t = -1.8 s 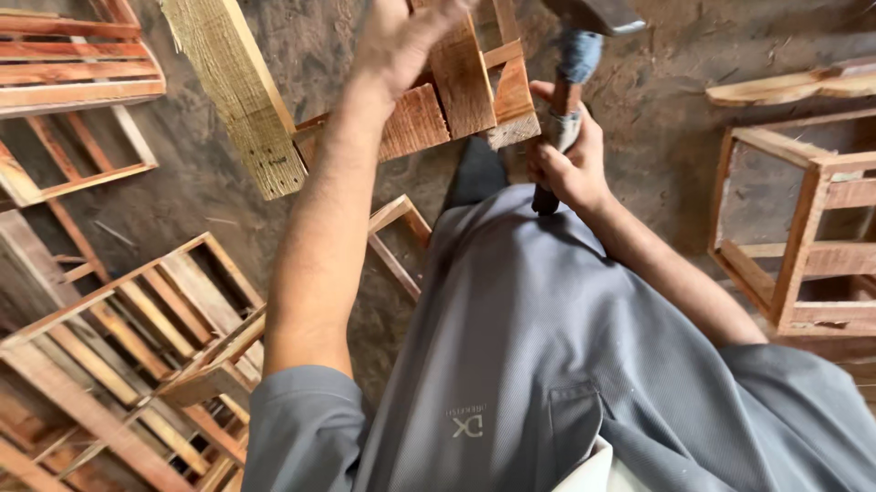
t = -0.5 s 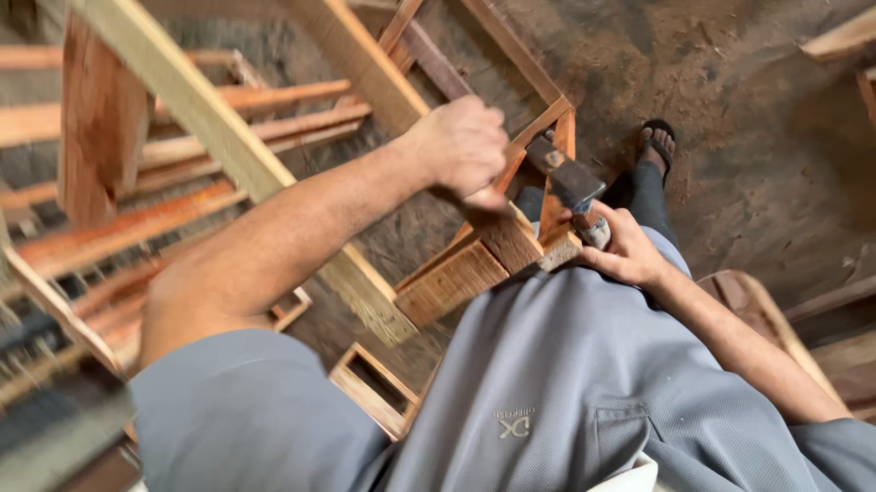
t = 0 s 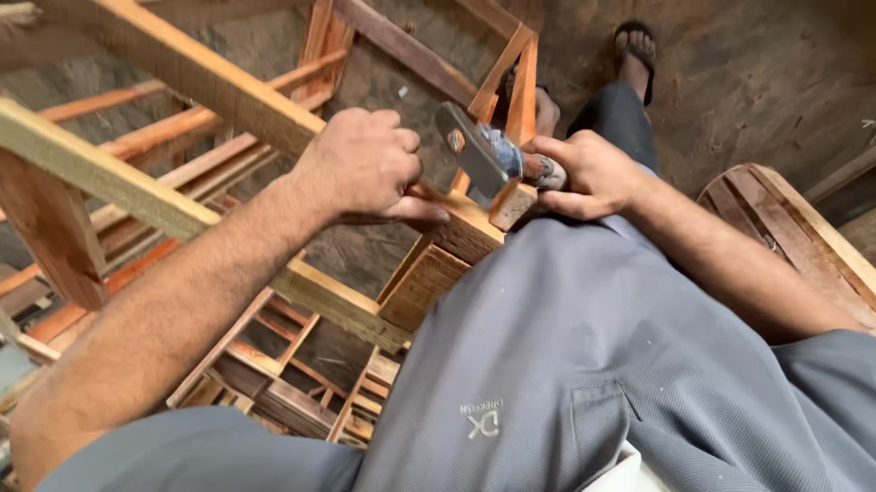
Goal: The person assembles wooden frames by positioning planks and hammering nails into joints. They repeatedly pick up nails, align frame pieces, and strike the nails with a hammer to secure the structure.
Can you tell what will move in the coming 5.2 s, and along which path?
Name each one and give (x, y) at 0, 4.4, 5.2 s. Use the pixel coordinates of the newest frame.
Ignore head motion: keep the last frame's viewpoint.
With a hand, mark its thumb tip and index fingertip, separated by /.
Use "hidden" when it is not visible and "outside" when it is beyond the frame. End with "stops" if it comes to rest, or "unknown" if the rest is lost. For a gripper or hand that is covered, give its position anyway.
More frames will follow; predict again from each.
hammer with taped wooden handle: (504, 157) (521, 177) (510, 101)
wooden frame with yellowish plank: (287, 191) (348, 230) (368, 214)
right hand: (547, 206)/(526, 166) (526, 198)/(543, 174) (544, 105)/(571, 58)

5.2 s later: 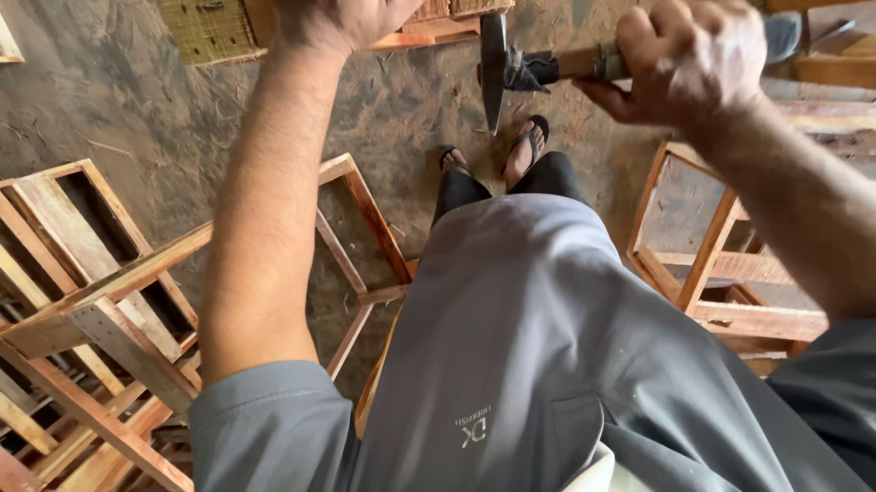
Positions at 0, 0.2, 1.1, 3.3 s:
hammer with taped wooden handle: (575, 64) (573, 103) (595, 191) (570, 229)
right hand: (593, 96)/(650, 81) (584, 124)/(631, 119) (594, 221)/(615, 238) (556, 259)/(561, 249)

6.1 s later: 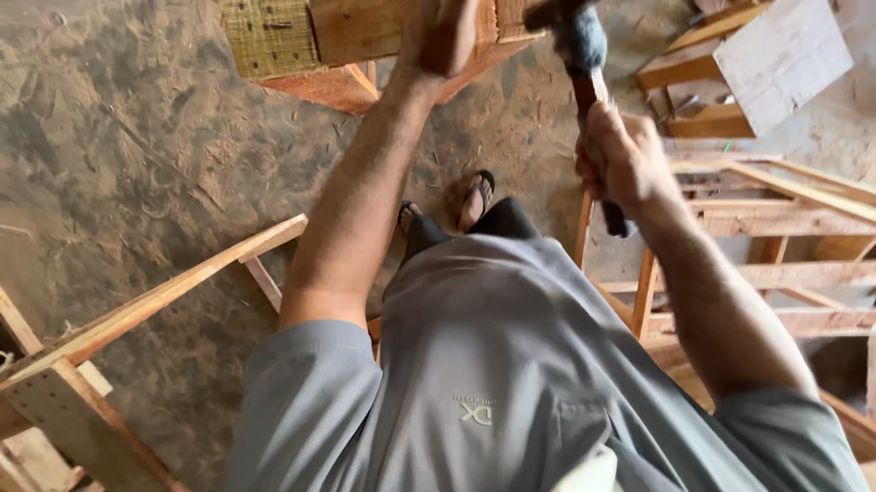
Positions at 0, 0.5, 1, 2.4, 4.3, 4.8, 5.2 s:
hammer with taped wooden handle: (589, 85) (628, 52) (605, 85) (610, 128) (775, 127) (622, 74) (576, 71)
right hand: (601, 113)/(604, 143) (649, 76)/(623, 119) (621, 123)/(611, 170) (620, 149)/(611, 186) (848, 61)/(758, 101) (636, 78)/(629, 114) (599, 102)/(610, 148)

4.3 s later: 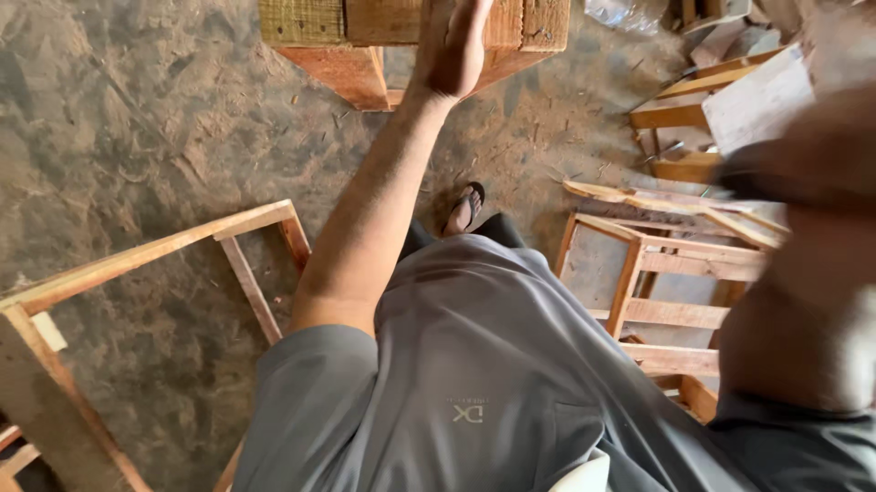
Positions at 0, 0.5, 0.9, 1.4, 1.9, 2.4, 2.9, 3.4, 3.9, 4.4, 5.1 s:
hammer with taped wooden handle: (773, 175) (632, 107) (587, 98) (561, 180) (452, 243) (416, 238) (404, 230) (410, 231) (406, 228) (445, 221) (459, 170)
steel nail: hidden hidden hidden hidden hidden (495, 33) (500, 67) hidden hidden hidden hidden
right hand: (849, 122)/(759, 149) (645, 112)/(633, 146) (605, 130)/(608, 177) (557, 201)/(522, 222) (436, 260)/(408, 264) (398, 242)/(369, 247) (390, 238)/(355, 238) (395, 242)/(360, 230) (392, 241)/(355, 224) (420, 241)/(384, 205) (436, 187)/(391, 163)

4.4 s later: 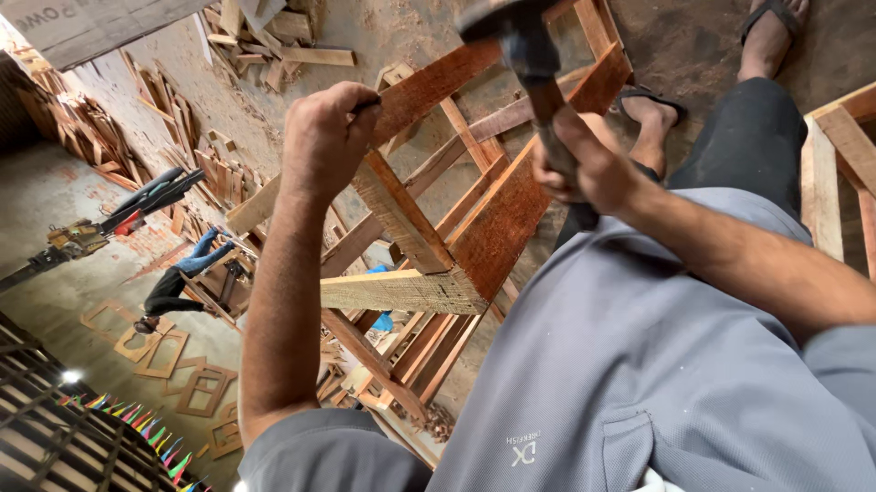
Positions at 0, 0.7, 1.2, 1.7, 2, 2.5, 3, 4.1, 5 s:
hammer with taped wooden handle: (539, 85) (464, 114) (483, 98) (619, 96) (507, 68) (821, 29) (472, 145) (471, 145) (765, 171)
left hand: (371, 97)/(372, 103) (373, 104)/(372, 109) (308, 83)/(352, 98) (306, 72)/(347, 76) (302, 68)/(351, 68) (312, 62)/(353, 48) (315, 59)/(355, 47) (302, 51)/(346, 41) (437, 206)/(460, 199)
right hand: (572, 119)/(552, 172) (493, 134)/(493, 192) (521, 121)/(509, 179) (605, 97)/(569, 117) (549, 124)/(532, 150) (743, 52)/(646, 84) (547, 126)/(522, 164) (513, 122)/(517, 182) (771, 177)/(718, 207)

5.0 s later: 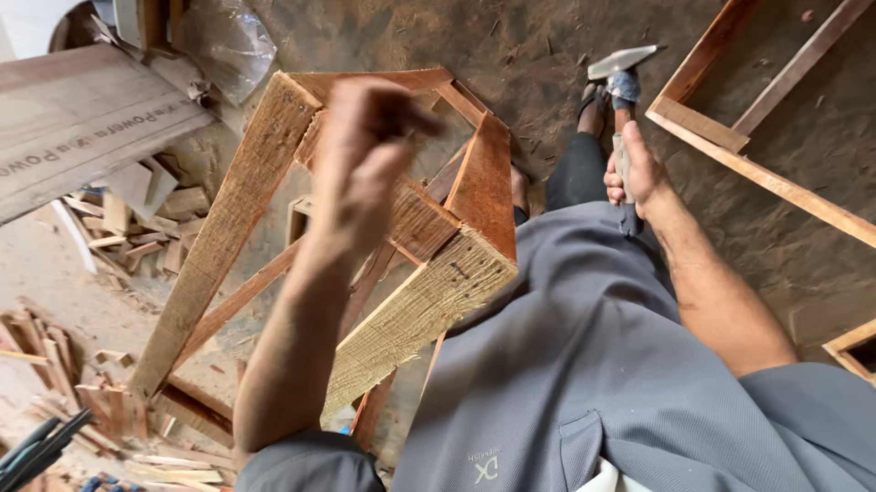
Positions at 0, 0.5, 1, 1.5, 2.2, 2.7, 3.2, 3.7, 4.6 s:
hammer with taped wooden handle: (624, 116) (619, 130) (647, 134) (630, 133) (586, 164) (533, 180) (518, 191) (550, 144) (721, 121)
steel nail: hidden hidden (461, 223) (480, 199) (440, 196) (441, 201) hidden hidden (464, 197)
left hand: (382, 146)/(402, 114) (505, 189)/(519, 161) (449, 239)/(452, 235) (477, 208)/(471, 203) (440, 205)/(435, 204) (441, 204)/(439, 203) (451, 205)/(446, 198) (437, 199)/(427, 188) (382, 183)/(307, 185)
right hand: (631, 116)/(611, 161) (634, 143)/(617, 186) (658, 143)/(637, 187) (645, 150)/(629, 197) (618, 178)/(599, 216) (570, 186)/(570, 234) (550, 187)/(565, 235) (580, 159)/(576, 209) (660, 123)/(640, 176)

